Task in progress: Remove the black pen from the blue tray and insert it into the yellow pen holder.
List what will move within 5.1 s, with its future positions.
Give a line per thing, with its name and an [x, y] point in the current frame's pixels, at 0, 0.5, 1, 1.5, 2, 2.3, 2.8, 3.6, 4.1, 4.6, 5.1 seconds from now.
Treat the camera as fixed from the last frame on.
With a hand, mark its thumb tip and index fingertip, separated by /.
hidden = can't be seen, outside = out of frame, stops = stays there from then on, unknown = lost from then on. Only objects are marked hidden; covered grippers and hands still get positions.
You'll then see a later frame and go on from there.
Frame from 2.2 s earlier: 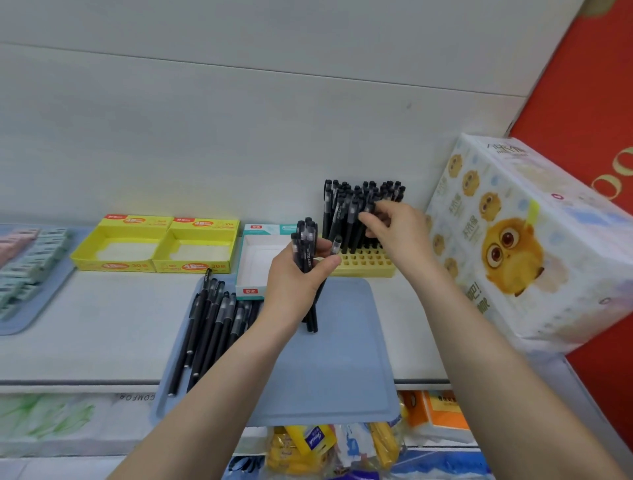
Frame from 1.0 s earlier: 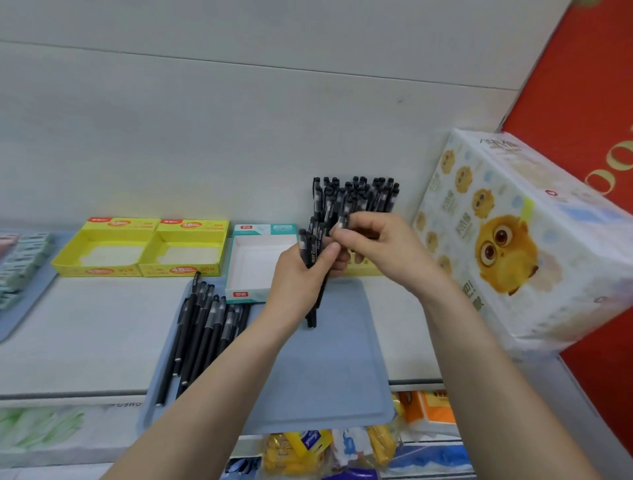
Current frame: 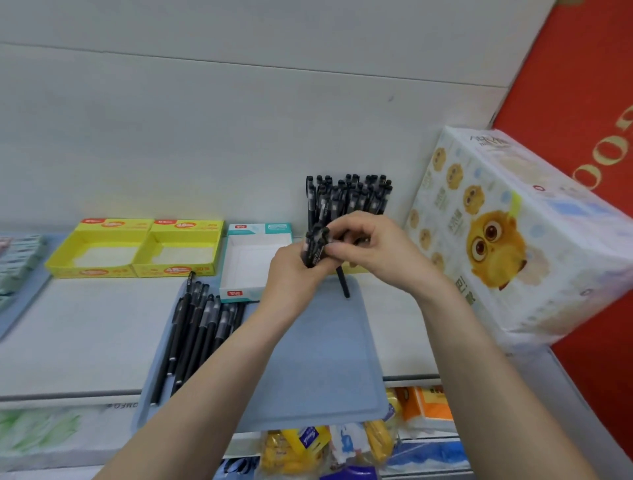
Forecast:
small bunch of black pens: [315, 252] [290, 266] [296, 266] [302, 260] [287, 276] [278, 270] [265, 264] hidden hidden hidden hidden
black pen: [338, 267] [375, 217] [378, 217] hidden hidden hidden hidden hidden hidden hidden hidden
black pen: hidden hidden [311, 255] [335, 258] [382, 216] [376, 219] hidden hidden hidden hidden hidden
black pen: hidden hidden hidden hidden hidden hidden hidden [309, 251] [339, 213] [327, 227] hidden
left hand: [340, 253]/[337, 253] [302, 230]/[296, 236] [309, 228]/[323, 223] [335, 240]/[332, 243] [290, 234]/[293, 240] [281, 230]/[296, 232] [272, 220]/[279, 209] [295, 233]/[304, 231] [320, 214]/[325, 196] [315, 209]/[316, 192] [207, 234]/[218, 212]
right hand: [325, 249]/[323, 241] [380, 194]/[383, 192] [385, 190]/[388, 185] [338, 220]/[332, 215] [392, 185]/[387, 190] [378, 190]/[377, 188] [327, 222]/[329, 223] [305, 247]/[303, 236] [339, 210]/[341, 207] [329, 220]/[332, 221] [340, 239]/[340, 242]

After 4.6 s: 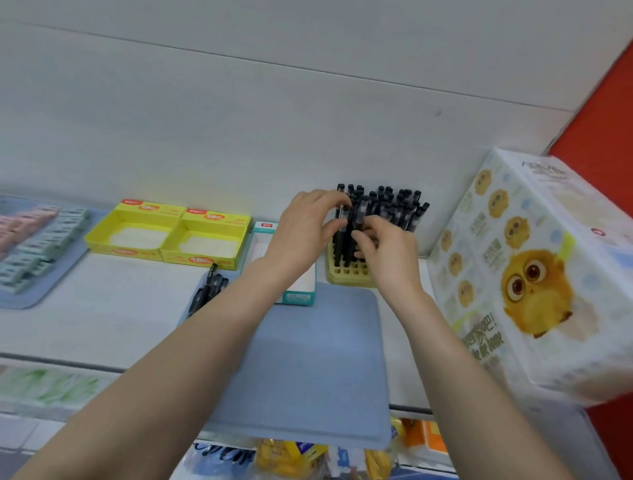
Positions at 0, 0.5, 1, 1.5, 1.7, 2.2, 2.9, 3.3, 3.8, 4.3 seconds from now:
large bunch of black pens: [209, 290] [209, 290] [204, 337] [244, 322] [242, 320] [270, 304] [247, 271] [283, 274] [305, 271] [321, 273]
black pen: hidden hidden hidden hidden hidden hidden hidden [376, 242] [364, 240] hidden
black pen: hidden hidden hidden hidden hidden hidden hidden hidden [324, 257] [390, 237]
left hand: [343, 218]/[347, 201] [233, 230]/[246, 210] [178, 302]/[194, 279] [188, 311]/[194, 275] [175, 301]/[179, 264] [170, 299]/[176, 264] [262, 246]/[271, 244] [312, 254]/[306, 246] [330, 255]/[322, 249] [349, 255]/[343, 243]
right hand: [356, 231]/[359, 232] [364, 253]/[364, 256] [176, 325]/[251, 312] [240, 338]/[260, 314] [243, 338]/[253, 321] [243, 313]/[253, 302] [260, 270]/[250, 255] [377, 233]/[377, 234] [370, 233]/[373, 238] [404, 207]/[403, 211]

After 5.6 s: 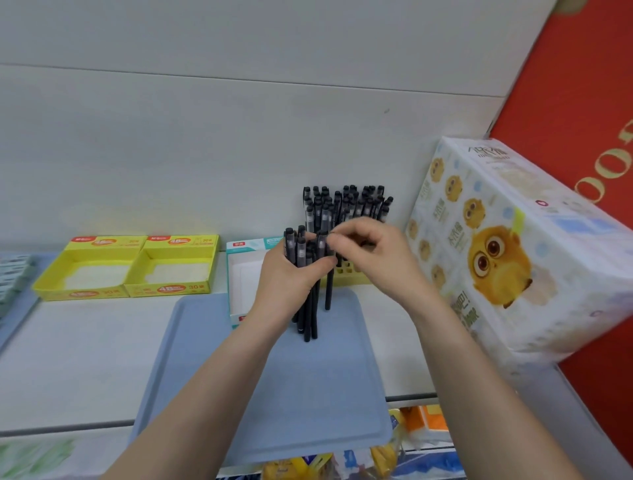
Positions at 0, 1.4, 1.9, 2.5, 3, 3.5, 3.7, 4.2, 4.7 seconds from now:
large bunch of black pens: [306, 280] [304, 285] [302, 276] [313, 270] [298, 266] [314, 277] [312, 277] [293, 280] [260, 287]
black pen: [329, 272] [373, 232] hidden hidden hidden hidden hidden hidden hidden
black pen: hidden hidden hidden [343, 247] [368, 235] hidden hidden hidden hidden
black pen: hidden hidden hidden hidden [317, 266] [374, 243] [383, 236] hidden hidden
left hand: [335, 257]/[321, 239] [325, 273]/[318, 254] [325, 266]/[320, 248] [336, 254]/[330, 238] [321, 251]/[313, 242] [335, 268]/[332, 258] [336, 265]/[323, 257] [320, 266]/[315, 255] [282, 265]/[277, 258]
right hand: [330, 237]/[329, 237] [382, 196]/[382, 202] [332, 222]/[326, 221] [348, 228]/[343, 227] [370, 218]/[370, 223] [394, 208]/[387, 216] [400, 204]/[393, 213] [308, 247]/[302, 248] [315, 220]/[314, 227]

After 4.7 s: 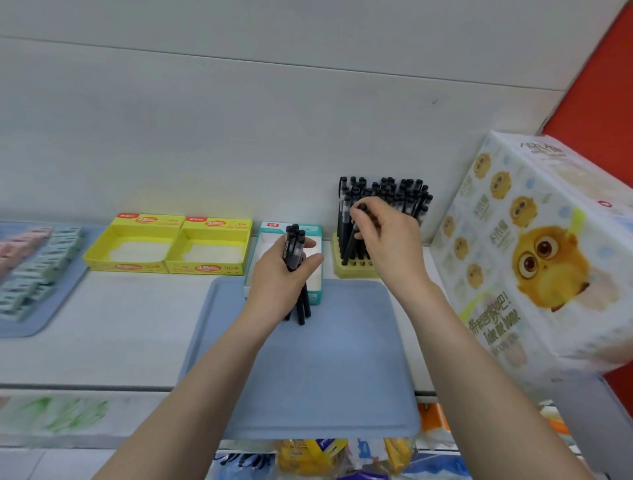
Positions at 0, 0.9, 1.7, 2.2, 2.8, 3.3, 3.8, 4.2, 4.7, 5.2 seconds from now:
large bunch of black pens: [296, 272] [316, 265] [325, 259] [326, 259] [333, 258] [328, 263] [330, 270] [331, 266] [333, 262] [343, 247]
black pen: hidden [336, 258] [376, 241] [376, 236] hidden hidden hidden hidden hidden hidden
black pen: hidden hidden hidden [347, 271] [382, 243] [386, 232] hidden hidden hidden hidden
black pen: hidden hidden hidden hidden hidden hidden [352, 239] [353, 234] [408, 233] [389, 235]
left hand: [318, 253]/[314, 245] [342, 247]/[340, 242] [348, 252]/[354, 239] [342, 257]/[346, 245] [361, 244]/[355, 231] [346, 235]/[353, 255] [346, 248]/[361, 245] [348, 242]/[354, 236] [353, 236]/[363, 239] [349, 245]/[365, 238]
right hand: [355, 210]/[352, 217] [398, 203]/[393, 198] [385, 212]/[382, 215] [376, 218]/[381, 212] [395, 213]/[396, 212] [399, 205]/[402, 208] [399, 211]/[404, 215] [390, 212]/[395, 216] [431, 196]/[424, 199] [393, 210]/[388, 208]

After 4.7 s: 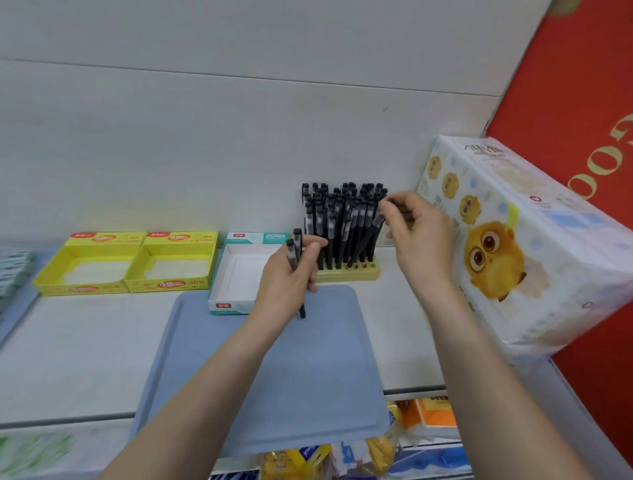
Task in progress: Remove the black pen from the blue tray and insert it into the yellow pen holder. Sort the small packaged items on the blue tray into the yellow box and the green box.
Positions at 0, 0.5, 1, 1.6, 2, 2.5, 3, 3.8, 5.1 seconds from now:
large bunch of black pens: [297, 269] [305, 254] [309, 255] [316, 247] hidden hidden hidden hidden hidden
black pen: [367, 236] [351, 239] hidden hidden hidden hidden hidden hidden hidden
left hand: [314, 242]/[324, 244] [311, 251]/[326, 243] [321, 247]/[336, 245] [324, 248]/[337, 247] [332, 235]/[334, 208] [309, 236]/[325, 203] [326, 235]/[328, 204] [336, 221]/[329, 191] [333, 221]/[326, 190]
right hand: [385, 199]/[379, 202] [352, 214]/[348, 212] [393, 200]/[398, 198] [364, 204]/[369, 198] [409, 196]/[405, 200] [390, 204]/[390, 211] [369, 215]/[366, 199] [360, 205]/[363, 187] [350, 198]/[347, 191]

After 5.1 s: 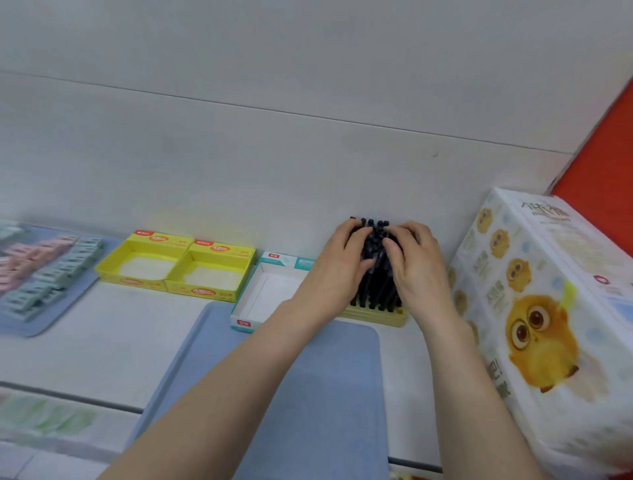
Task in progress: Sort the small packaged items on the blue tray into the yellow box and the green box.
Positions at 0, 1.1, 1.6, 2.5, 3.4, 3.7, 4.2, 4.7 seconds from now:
green and white box: [271, 292] [271, 292] [268, 285] [67, 246] [138, 267] [136, 266] [130, 268] [130, 268]
yellow box: [144, 261] [144, 261] [144, 261] [161, 261] [196, 266] [192, 267] [161, 260] [161, 260]
yellow box: [212, 270] [212, 270] [212, 270] [221, 270] [253, 272] [238, 269] [214, 269] [214, 269]
left hand: [367, 260]/[366, 228] [29, 292]/[45, 272] [147, 286]/[167, 265] [16, 220]/[40, 206] [132, 313]/[148, 306] [129, 300]/[146, 280] outside outside/[6, 215]
right hand: [388, 239]/[388, 231] [141, 283]/[143, 269] [249, 301]/[253, 306] [173, 282]/[181, 283] [197, 284]/[205, 288] [196, 282]/[204, 287] [23, 225]/[28, 218] outside/[12, 223]

